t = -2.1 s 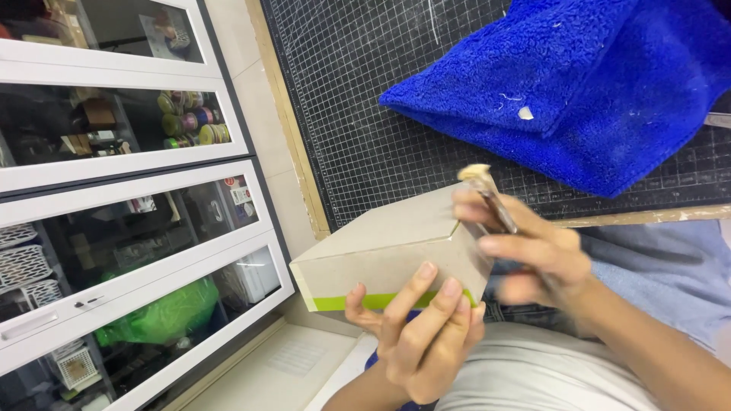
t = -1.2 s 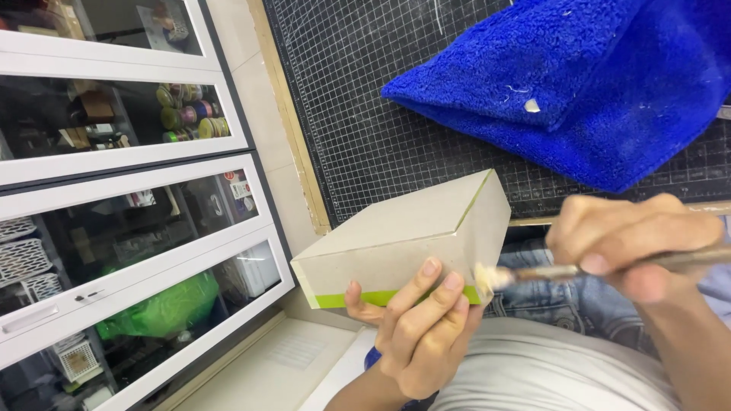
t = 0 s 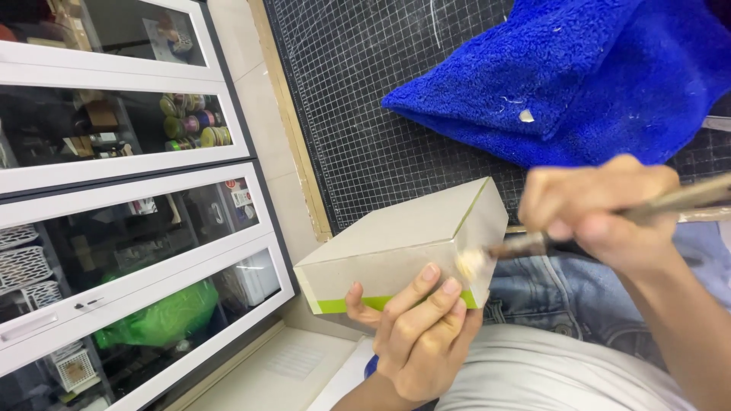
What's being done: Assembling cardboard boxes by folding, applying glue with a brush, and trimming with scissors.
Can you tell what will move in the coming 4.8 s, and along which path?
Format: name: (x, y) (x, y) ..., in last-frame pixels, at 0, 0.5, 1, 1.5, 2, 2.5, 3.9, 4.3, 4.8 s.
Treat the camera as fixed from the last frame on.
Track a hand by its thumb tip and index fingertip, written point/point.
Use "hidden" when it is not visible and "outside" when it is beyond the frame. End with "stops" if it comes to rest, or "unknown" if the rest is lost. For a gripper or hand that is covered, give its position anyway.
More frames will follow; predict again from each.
grey cardboard box with green stripe: (404, 247) (401, 246) (398, 250) (391, 253) (389, 255) (379, 253) (368, 245) (375, 241) (379, 239)
glue brush: (600, 223) (609, 203) (609, 189) (610, 282) (667, 315) hidden hidden hidden hidden
left hand: (472, 292)/(464, 314) (476, 297)/(467, 314) (476, 296)/(466, 317) (473, 299)/(465, 316) (465, 297)/(461, 320) (469, 288)/(473, 313) (453, 302)/(438, 314) (461, 298)/(435, 314) (469, 303)/(452, 271)
right hand: (583, 228)/(551, 234) (593, 204)/(559, 208) (587, 192)/(558, 196) (593, 309)/(558, 282) outside/(666, 315) unknown

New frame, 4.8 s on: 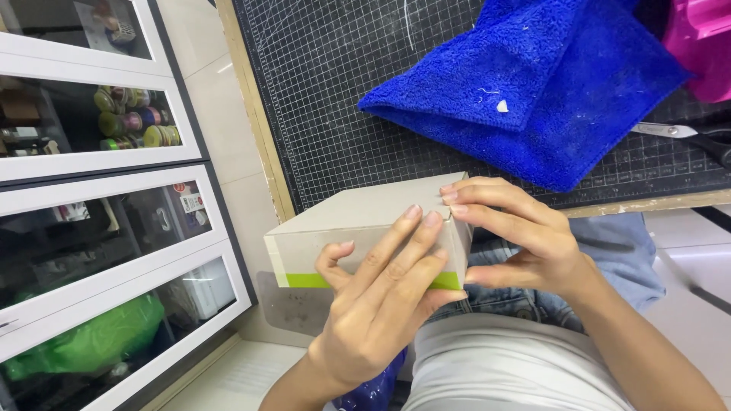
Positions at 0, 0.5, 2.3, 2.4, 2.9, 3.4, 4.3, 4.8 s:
grey cardboard box with green stripe: (371, 232) (371, 234) (332, 238) (333, 236) stops
piece of masking tape: hidden hidden hidden (553, 226) (471, 270) (468, 275) stops
left hand: (462, 289)/(444, 259) (460, 287)/(444, 266) (419, 279)/(415, 281) (414, 276)/(415, 275) (406, 277)/(397, 282) (411, 279)/(393, 293) (399, 280)/(404, 295) (392, 280)/(404, 295)

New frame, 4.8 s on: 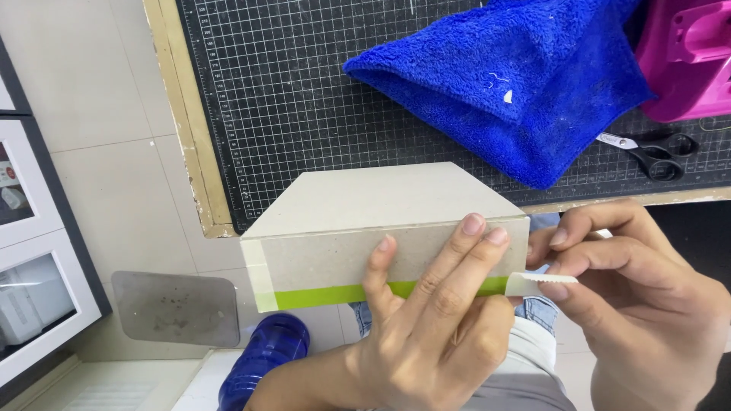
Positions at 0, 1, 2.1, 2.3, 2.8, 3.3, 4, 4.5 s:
grey cardboard box with green stripe: (384, 235) (386, 236) (391, 235) (391, 234) (390, 234) (393, 236) (400, 244) (416, 247)
piece of masking tape: (535, 283) (533, 283) (536, 271) (534, 270) (532, 267) (547, 259) (560, 273) (573, 281)
left hand: (496, 299)/(495, 315) (505, 298)/(506, 312) (506, 293)/(513, 307) (506, 292)/(513, 306) (508, 292)/(514, 302) (496, 290)/(501, 318) (534, 280)/(547, 268) (577, 318)/(544, 270)
right hand: (543, 282)/(553, 268) (541, 283)/(550, 267) (537, 250)/(548, 250) (535, 244)/(549, 249) (530, 239)/(546, 244) (510, 292)/(519, 205) (530, 210)/(515, 228) (543, 273)/(535, 213)

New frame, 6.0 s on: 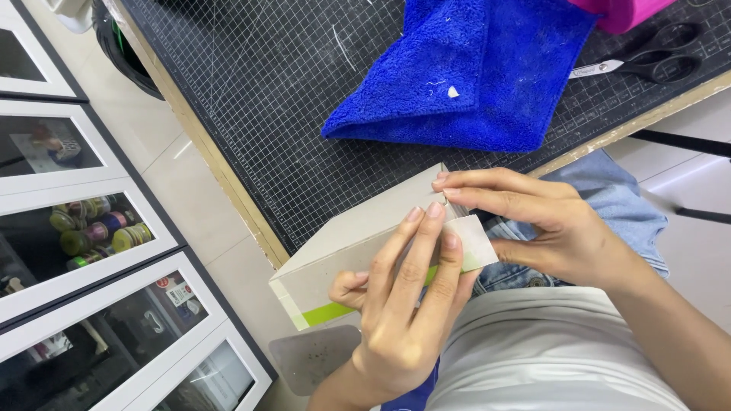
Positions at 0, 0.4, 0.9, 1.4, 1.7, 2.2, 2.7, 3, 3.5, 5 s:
grey cardboard box with green stripe: (371, 248) (371, 248) (367, 246) (373, 242) (373, 245) (384, 245) (380, 249) (374, 259) (353, 271) (334, 270)
piece of masking tape: (474, 242) (475, 239) (467, 243) (468, 243) (467, 250) (470, 255) (470, 256) (469, 255) (455, 259) (415, 266)
piece of masking tape: hidden hidden hidden hidden hidden hidden hidden hidden outside (414, 190)
left hand: (474, 256)/(456, 243) (473, 267)/(459, 242) (450, 262)/(453, 238) (449, 254)/(455, 242) (454, 253)/(457, 245) (465, 266)/(462, 245) (471, 275)/(455, 245) (478, 280)/(455, 241) (455, 283)/(453, 251) (410, 288)/(408, 296)
right hand: (474, 245)/(450, 197) (500, 248)/(486, 247) (475, 222)/(485, 259) (474, 222)/(470, 218) (472, 222)/(440, 191) (463, 207)/(436, 196) (481, 230)/(438, 193) outside outside (426, 184)/(357, 184)

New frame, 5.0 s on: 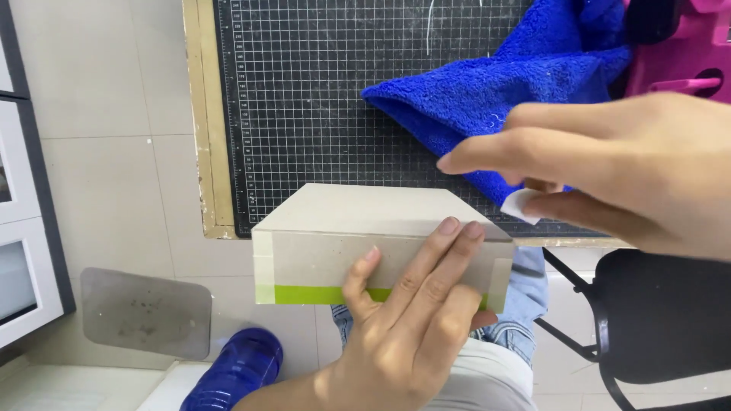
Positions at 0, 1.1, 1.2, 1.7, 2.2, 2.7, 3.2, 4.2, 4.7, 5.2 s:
piece of masking tape: (499, 284) (503, 272) (502, 272) (505, 271) (503, 273) (500, 275) (493, 274) (494, 260) hidden hidden
piece of masking tape: (521, 205) (505, 234) (505, 235) (506, 236) (507, 235) (516, 234) (512, 235) (505, 239) stops
left hand: (491, 307)/(465, 311) (481, 276)/(486, 294) (481, 277)/(487, 292) (488, 271)/(490, 285) (499, 268)/(503, 261) (493, 293)/(480, 287) (488, 292)/(469, 295) (484, 266)/(485, 270) (493, 267)/(497, 262) (491, 270)/(496, 257)
right hand: (530, 206)/(458, 166) (524, 251)/(460, 190) (522, 248)/(465, 192) (522, 248)/(469, 198) (515, 251)/(466, 196) (519, 261)/(506, 229) (514, 250)/(521, 223) (514, 248)/(514, 248) stops

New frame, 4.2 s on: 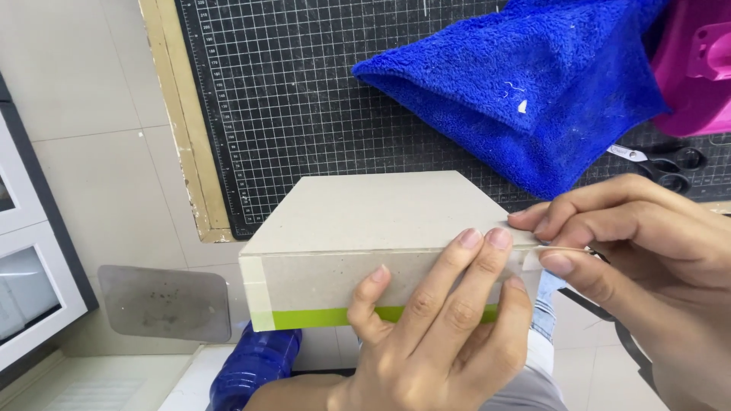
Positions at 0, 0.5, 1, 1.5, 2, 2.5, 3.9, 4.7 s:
grey cardboard box with green stripe: (386, 251) (387, 252) (388, 251) (388, 252) (386, 254) (389, 250) (421, 246) (410, 246)
piece of masking tape: (530, 280) hidden hidden hidden hidden (532, 296) hidden hidden
piece of masking tape: (537, 245) (539, 248) (539, 246) (537, 243) (535, 244) (549, 238) (575, 263) (550, 271)
black-handled scissors: (649, 160) (649, 160) (649, 160) (649, 160) (649, 160) (649, 160) (655, 194) (619, 274)
left hand: (518, 286)/(519, 291) (527, 285)/(532, 281) (525, 288)/(531, 274) (527, 287)/(533, 277) (530, 287)/(531, 284) (513, 308)/(509, 315) (572, 338)/(561, 275) (561, 330)/(547, 300)
right hand: (549, 256)/(549, 257) (548, 265)/(547, 255) (548, 261)/(549, 255) (546, 260)/(554, 247) (545, 254)/(554, 248) (528, 271)/(570, 144) (659, 232)/(665, 195) (646, 305)/(623, 233)

